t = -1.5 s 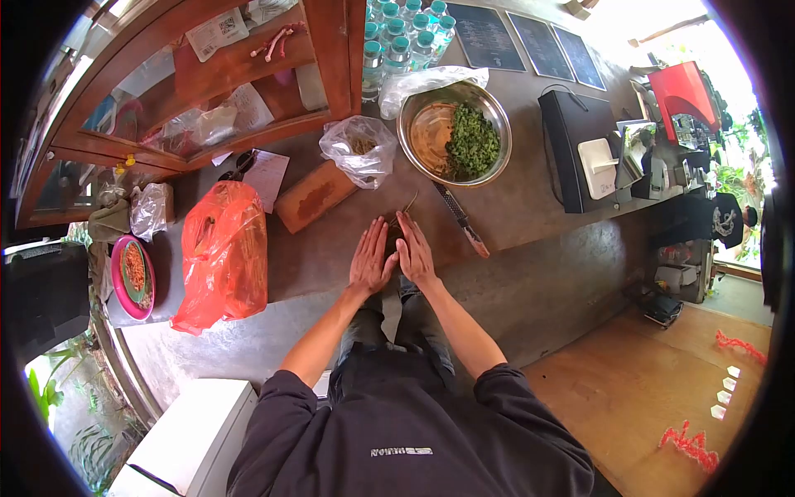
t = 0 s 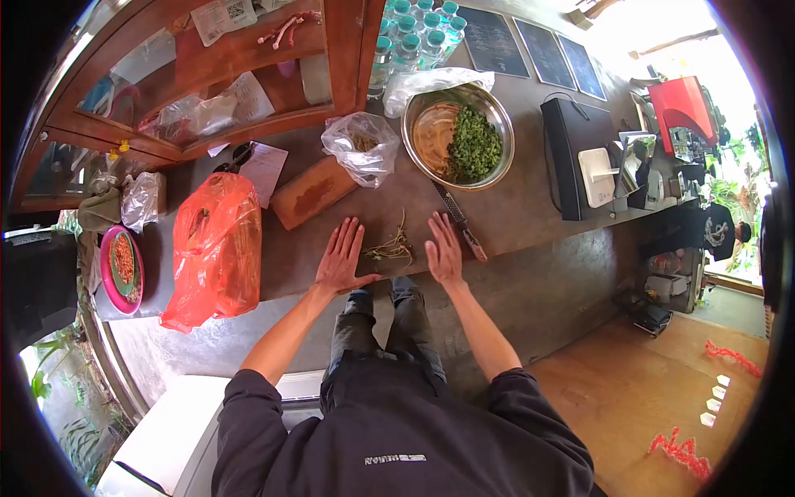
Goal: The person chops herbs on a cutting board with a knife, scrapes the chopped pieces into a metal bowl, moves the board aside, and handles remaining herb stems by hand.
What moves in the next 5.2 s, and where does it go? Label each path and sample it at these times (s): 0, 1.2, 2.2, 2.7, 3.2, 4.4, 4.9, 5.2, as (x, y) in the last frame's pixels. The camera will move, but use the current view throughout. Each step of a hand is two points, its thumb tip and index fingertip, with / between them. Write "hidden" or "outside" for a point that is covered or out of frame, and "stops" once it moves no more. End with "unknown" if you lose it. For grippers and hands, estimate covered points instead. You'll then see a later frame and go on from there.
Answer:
left hand: (378, 276)/(360, 225) (368, 298)/(367, 289) (369, 281)/(347, 257) (386, 272)/(368, 229) (388, 266)/(375, 223) (383, 260)/(381, 232) (369, 263)/(379, 245) (365, 256)/(379, 241)
right hand: (431, 240)/(433, 219) (394, 264)/(400, 226) (398, 262)/(395, 238) (378, 260)/(379, 228) (377, 255)/(380, 222) (394, 259)/(389, 242) (393, 253)/(384, 243) (392, 246)/(385, 238)

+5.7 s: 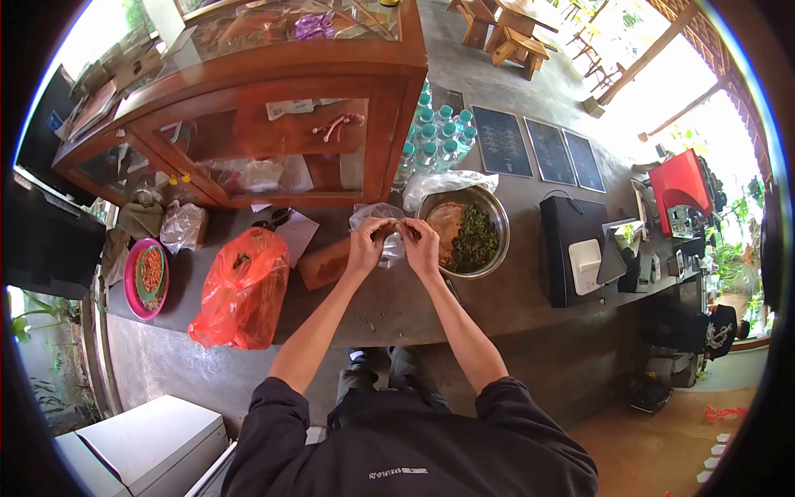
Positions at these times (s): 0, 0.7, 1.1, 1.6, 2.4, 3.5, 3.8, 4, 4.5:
small herb scraps: (383, 321) (383, 321) (383, 321) hidden hidden hidden (365, 328) stops
left hand: (390, 226)/(392, 217) (383, 227)/(382, 224) (391, 234)/(390, 221) (368, 335)/(359, 305) (362, 337)/(365, 326) (350, 333)/(370, 330) (337, 325)/(350, 315) (345, 330)/(354, 319) (335, 362)/(341, 346)
right hand: (401, 225)/(403, 221) (393, 237)/(392, 219) (404, 247)/(409, 224) (371, 314)/(381, 292) (371, 315)/(370, 299) (356, 330)/(348, 319) (367, 313)/(355, 309) (358, 324)/(350, 317) (357, 319)/(347, 314)

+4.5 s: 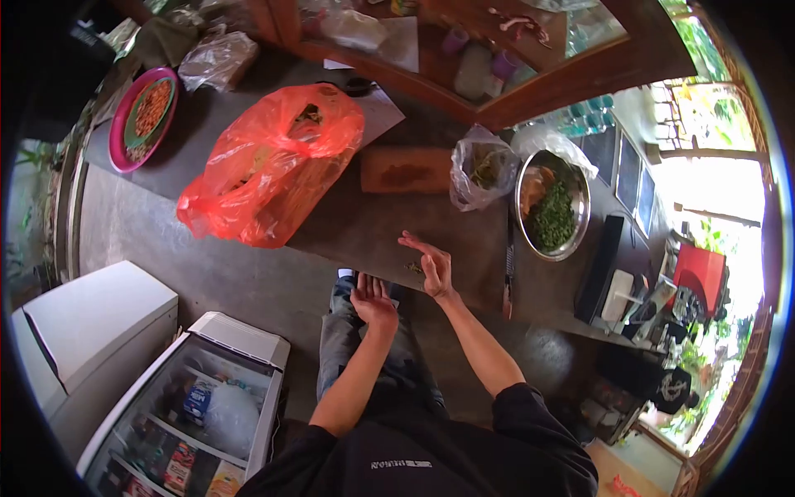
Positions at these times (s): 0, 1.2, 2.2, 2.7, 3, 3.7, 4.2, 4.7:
small herb scraps: (415, 267) (400, 300) (398, 295) (398, 294) (393, 309) (513, 197) hidden hidden
left hand: (350, 288)/(362, 270) (374, 303)/(366, 275) (373, 303)/(370, 282) (372, 301)/(371, 282) (371, 306)/(375, 289) (501, 161)/(520, 149) (478, 117)/(486, 127) (489, 145)/(505, 157)
right hand: (423, 255)/(406, 242) (432, 272)/(398, 257) (443, 278)/(412, 262) (428, 278)/(418, 250) (426, 332)/(401, 320) (587, 280)/(572, 262) (504, 168)/(500, 143) (515, 174)/(516, 144)

